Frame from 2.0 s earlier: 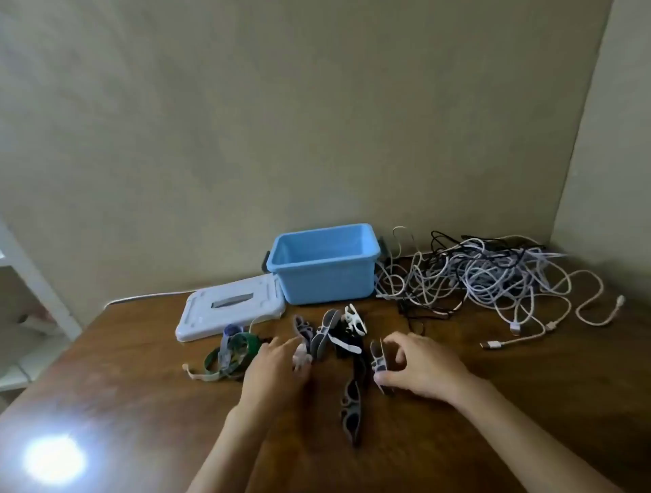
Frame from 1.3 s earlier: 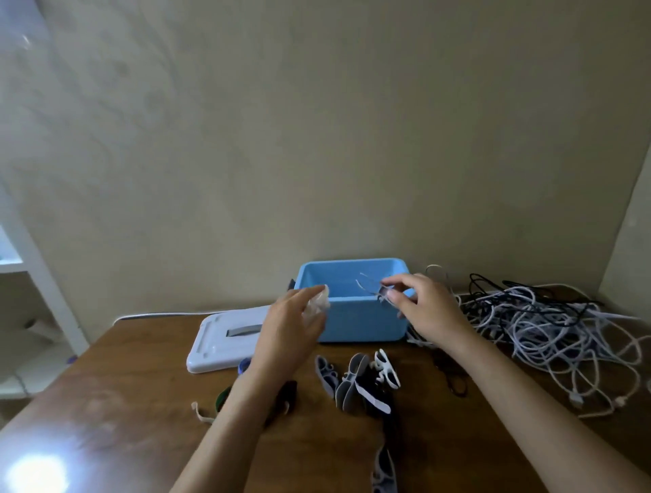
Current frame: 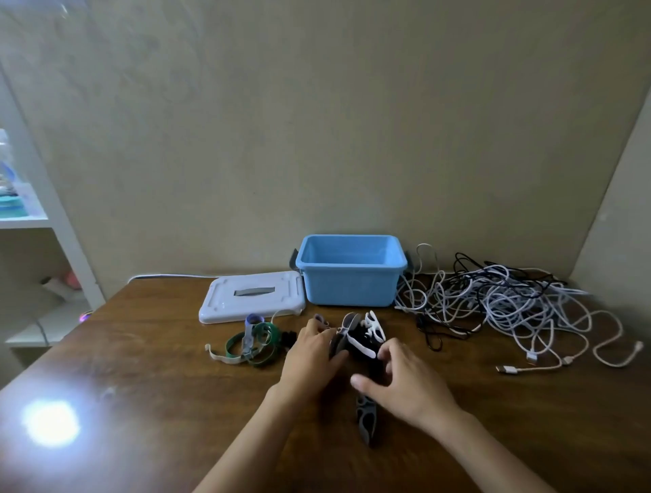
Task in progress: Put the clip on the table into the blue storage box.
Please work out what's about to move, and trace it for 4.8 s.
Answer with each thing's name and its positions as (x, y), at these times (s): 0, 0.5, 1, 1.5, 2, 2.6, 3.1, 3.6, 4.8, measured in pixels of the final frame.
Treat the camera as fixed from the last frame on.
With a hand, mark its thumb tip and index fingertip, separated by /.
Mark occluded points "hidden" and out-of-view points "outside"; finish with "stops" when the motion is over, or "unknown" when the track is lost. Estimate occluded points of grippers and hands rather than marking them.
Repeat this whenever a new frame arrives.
grey clip with pale edges: (344, 333) (334, 326) (321, 259) hidden hidden hidden hidden hidden hidden
dark grey clip: (366, 417) (390, 365) (383, 250) hidden hidden hidden hidden hidden hidden
grey openwork clip: (320, 321) (320, 321) (320, 321) (320, 321) (326, 332) (315, 328) (332, 239) hidden hidden
white clip: (373, 326) (373, 326) (373, 326) (373, 326) (371, 323) (370, 317) (378, 234) hidden hidden
black and white clip: (360, 347) (360, 347) (360, 347) (360, 347) (360, 347) (360, 347) (360, 347) (360, 347) (328, 313)
black clip: hidden hidden hidden hidden hidden hidden (375, 326) (375, 326) (390, 316)
left hand: (347, 348)/(340, 327) (326, 337)/(322, 330) (319, 256)/(320, 249) (332, 263)/(325, 237) (337, 334)/(334, 314) (323, 330)/(330, 321) (325, 250)/(338, 244) (364, 314)/(366, 307) (324, 319)/(330, 305)
right hand: (352, 375)/(376, 354) (389, 381)/(387, 363) (386, 261)/(384, 243) (367, 259)/(364, 246) (371, 321)/(371, 307) (383, 319)/(376, 310) (395, 232)/(385, 229) (385, 283)/(374, 276) (381, 324)/(380, 317)

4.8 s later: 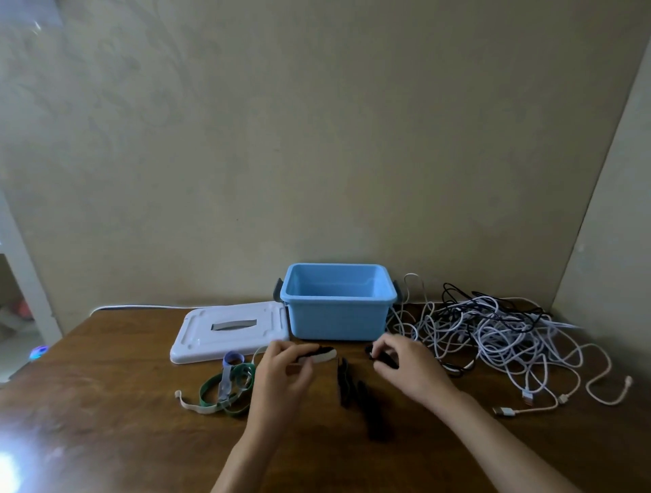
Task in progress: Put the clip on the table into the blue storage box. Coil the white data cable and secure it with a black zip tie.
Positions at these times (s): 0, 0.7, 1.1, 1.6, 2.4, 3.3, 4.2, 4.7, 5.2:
black clip: (345, 381) (345, 381) (345, 374) (343, 386) (320, 278) hidden hidden hidden hidden
black clip: (371, 410) (371, 410) (371, 410) (373, 404) (357, 266) hidden hidden hidden hidden
white data cable: (542, 409) (542, 409) (542, 409) (542, 409) (542, 409) (542, 409) (483, 407) (344, 375) (340, 356)
left hand: (311, 361)/(318, 345) (315, 297)/(328, 286) (349, 375)/(348, 361) (334, 396)/(336, 378) (311, 282)/(314, 275) (343, 381)/(348, 338) (366, 413)/(370, 382) (322, 377)/(325, 388) (299, 379)/(306, 388)
right hand: (373, 364)/(372, 357) (351, 290)/(349, 282) (350, 388)/(357, 357) (368, 418)/(370, 384) (366, 271)/(363, 263) (443, 393)/(435, 370) (402, 398)/(400, 395) (346, 386)/(344, 370) (373, 369)/(370, 374)

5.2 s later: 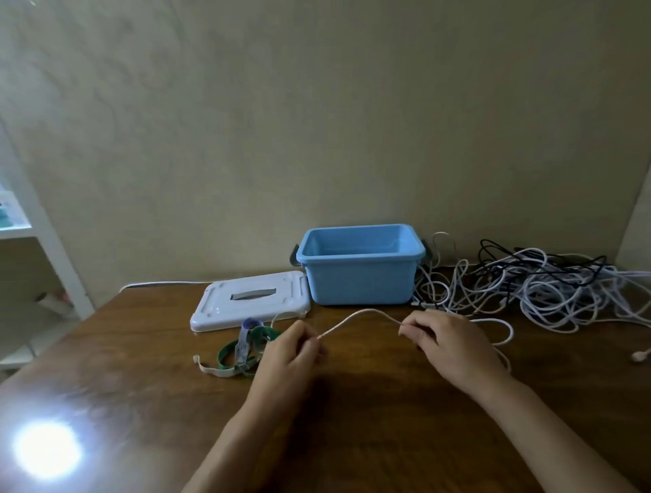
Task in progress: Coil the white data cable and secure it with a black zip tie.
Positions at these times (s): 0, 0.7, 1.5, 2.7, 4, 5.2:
white data cable: (361, 311) (362, 318) (345, 323) (350, 360) (352, 330) (327, 312)
left hand: (318, 337)/(325, 346) (317, 311)/(322, 329) (324, 304)/(323, 326) (282, 283)/(303, 320) (349, 328)/(351, 369) (315, 313)/(326, 341)
right hand: (400, 326)/(397, 331) (403, 331)/(407, 347) (398, 334)/(388, 340) (417, 331)/(415, 344) (358, 348)/(390, 360) (416, 311)/(410, 327)

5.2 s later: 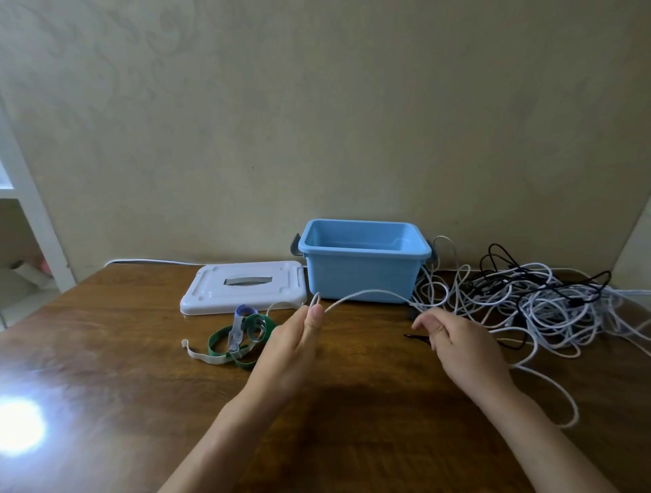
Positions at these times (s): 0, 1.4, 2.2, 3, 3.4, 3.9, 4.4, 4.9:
white data cable: (331, 305) (324, 307) (313, 285) (350, 329) (343, 325) (337, 313) (328, 312) (328, 316)
left hand: (320, 305)/(327, 335) (321, 307)/(334, 336) (312, 288)/(326, 315) (347, 330)/(349, 363) (337, 318)/(332, 357) (341, 320)/(340, 345) (331, 315)/(331, 341) (330, 319)/(330, 346)
right hand: (422, 311)/(412, 328) (346, 354)/(343, 362) (340, 377)/(354, 401) (398, 313)/(396, 347) (384, 340)/(391, 353) (372, 333)/(360, 325) (364, 337)/(358, 355) (361, 336)/(359, 339)

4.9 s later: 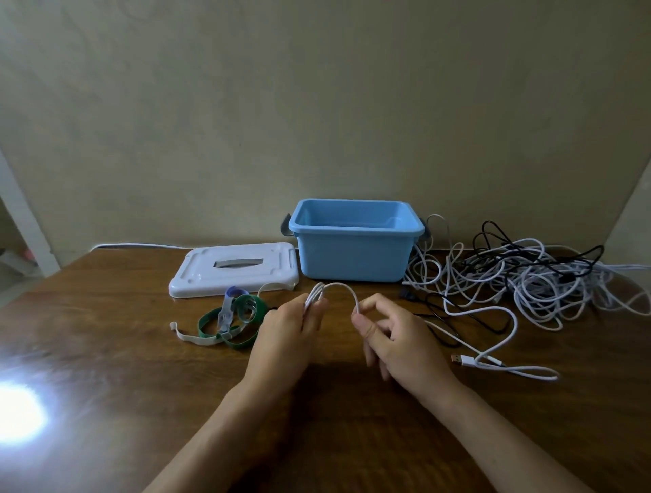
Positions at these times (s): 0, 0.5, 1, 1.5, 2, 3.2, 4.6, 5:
white data cable: (318, 294) (321, 296) (327, 294) (323, 278) (324, 295) (332, 296) (346, 332) (356, 335)
left hand: (321, 297)/(322, 324) (347, 301)/(333, 318) (330, 292)/(340, 328) (323, 281)/(341, 311) (328, 296)/(335, 325) (339, 304)/(344, 322) (351, 336)/(343, 335) (356, 342)/(351, 320)
right hand: (352, 313)/(350, 316) (338, 326)/(336, 324) (325, 338)/(322, 339) (315, 361)/(320, 387) (362, 323)/(375, 344) (363, 302)/(346, 311) (342, 317)/(355, 344) (353, 308)/(358, 348)

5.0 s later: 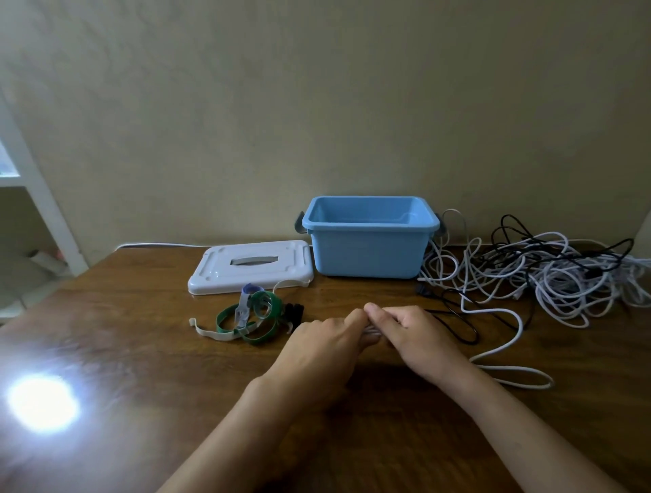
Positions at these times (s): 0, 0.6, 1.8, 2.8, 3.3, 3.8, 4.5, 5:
white data cable: (370, 330) (329, 297) (307, 286) (311, 304) (295, 295) (337, 286) (380, 292) (372, 287)
black tie strap: (293, 314) hidden (312, 326) (325, 328) (361, 308) (375, 292) (367, 295) (361, 299)
left hand: (371, 337)/(365, 316) (325, 301)/(319, 323) (307, 292)/(306, 311) (305, 309)/(301, 315) (290, 301)/(290, 316) (341, 291)/(334, 310) (389, 310)/(392, 319) (366, 286)/(368, 318)
right hand: (367, 304)/(373, 343) (375, 303)/(363, 303) (315, 322)/(310, 318) (333, 318)/(333, 318) (363, 313)/(365, 316) (380, 298)/(373, 296) (373, 305)/(369, 300) (366, 323)/(364, 302)

